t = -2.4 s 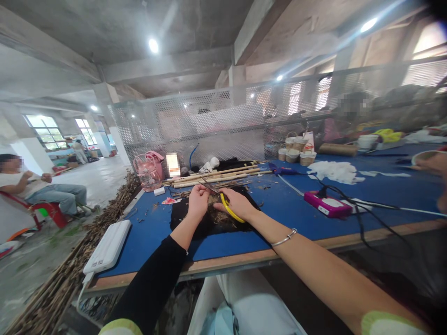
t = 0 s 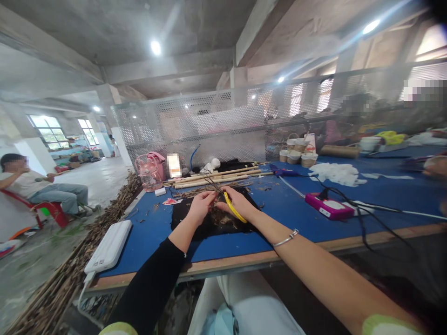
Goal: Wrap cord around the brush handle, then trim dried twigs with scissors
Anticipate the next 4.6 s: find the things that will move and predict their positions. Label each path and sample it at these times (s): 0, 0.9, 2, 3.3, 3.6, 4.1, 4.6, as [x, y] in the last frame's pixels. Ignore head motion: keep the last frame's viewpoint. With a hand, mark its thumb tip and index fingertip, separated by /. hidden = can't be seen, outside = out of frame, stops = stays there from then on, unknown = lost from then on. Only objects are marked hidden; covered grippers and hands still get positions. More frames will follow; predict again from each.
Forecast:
thin dried twig: [215, 197] [213, 196] [212, 197] [193, 205] hidden hidden hidden
thin dried twig: hidden hidden hidden hidden [195, 203] [212, 202] [218, 203]
left hand: [218, 192]/[218, 196] [214, 190]/[215, 193] [214, 192]/[216, 197] [194, 201]/[191, 203] [191, 206]/[191, 210] [214, 202]/[214, 202] [224, 205]/[223, 202]
right hand: [218, 205]/[218, 191] [218, 201]/[221, 192] [217, 205]/[219, 197] [223, 194]/[227, 188] [222, 194]/[226, 188] [220, 202]/[223, 190] [218, 204]/[221, 189]

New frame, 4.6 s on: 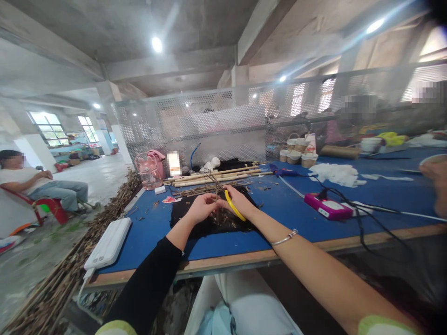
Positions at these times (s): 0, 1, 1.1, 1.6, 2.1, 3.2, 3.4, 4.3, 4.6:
thin dried twig: [217, 202] [222, 208] stops
left hand: [223, 204]/[223, 201] [227, 208]/[223, 206] [227, 209]/[223, 206] [225, 212]/[221, 206] [226, 209]/[221, 206] [226, 209]/[221, 206] [226, 208]/[221, 205] [222, 213]/[225, 206] [222, 209]/[223, 206]

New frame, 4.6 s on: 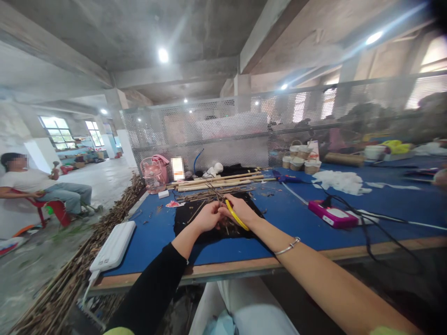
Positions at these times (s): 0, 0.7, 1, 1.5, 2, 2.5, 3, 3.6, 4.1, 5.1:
left hand: [225, 215]/[227, 211] [227, 216]/[227, 212] [224, 216]/[226, 210] [225, 210]/[226, 214] [227, 208]/[228, 206] stops

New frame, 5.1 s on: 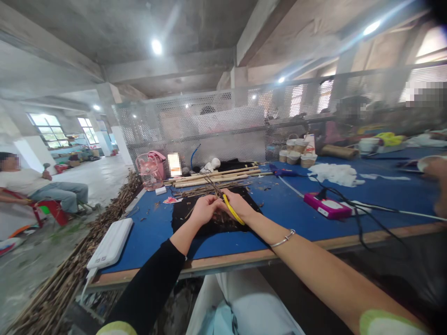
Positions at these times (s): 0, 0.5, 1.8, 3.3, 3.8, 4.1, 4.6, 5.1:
yellow and red handled scissors: [224, 197] [223, 197] [223, 198] [223, 198] [224, 199] [224, 199] [224, 198] [236, 189]
thin dried twig: [218, 206] [217, 203] [217, 204] [216, 202] [216, 199] [216, 199] [215, 200] [206, 194]
left hand: [223, 200]/[221, 206] [222, 198]/[221, 204] [222, 201]/[224, 207] [220, 199]/[224, 203] [222, 200]/[225, 205] [224, 200]/[226, 204] [223, 198]/[225, 204] [207, 191]/[210, 195]
right hand: [216, 204]/[218, 195] [216, 207]/[218, 194] [217, 203]/[219, 196] [216, 205]/[218, 195] [216, 211]/[216, 194] [216, 210]/[215, 195] [216, 206]/[219, 197] [227, 194]/[235, 194]

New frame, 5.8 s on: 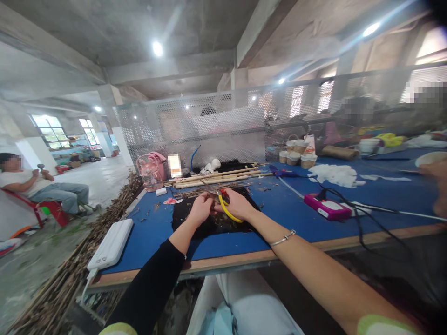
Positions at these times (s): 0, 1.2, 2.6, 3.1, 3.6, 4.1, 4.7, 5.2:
right hand: [218, 208]/[221, 195] [216, 207]/[224, 194] [216, 208]/[222, 197] [217, 207]/[225, 200] [217, 208]/[223, 199] [217, 209]/[223, 199] [217, 207]/[226, 202] [218, 204]/[226, 204]

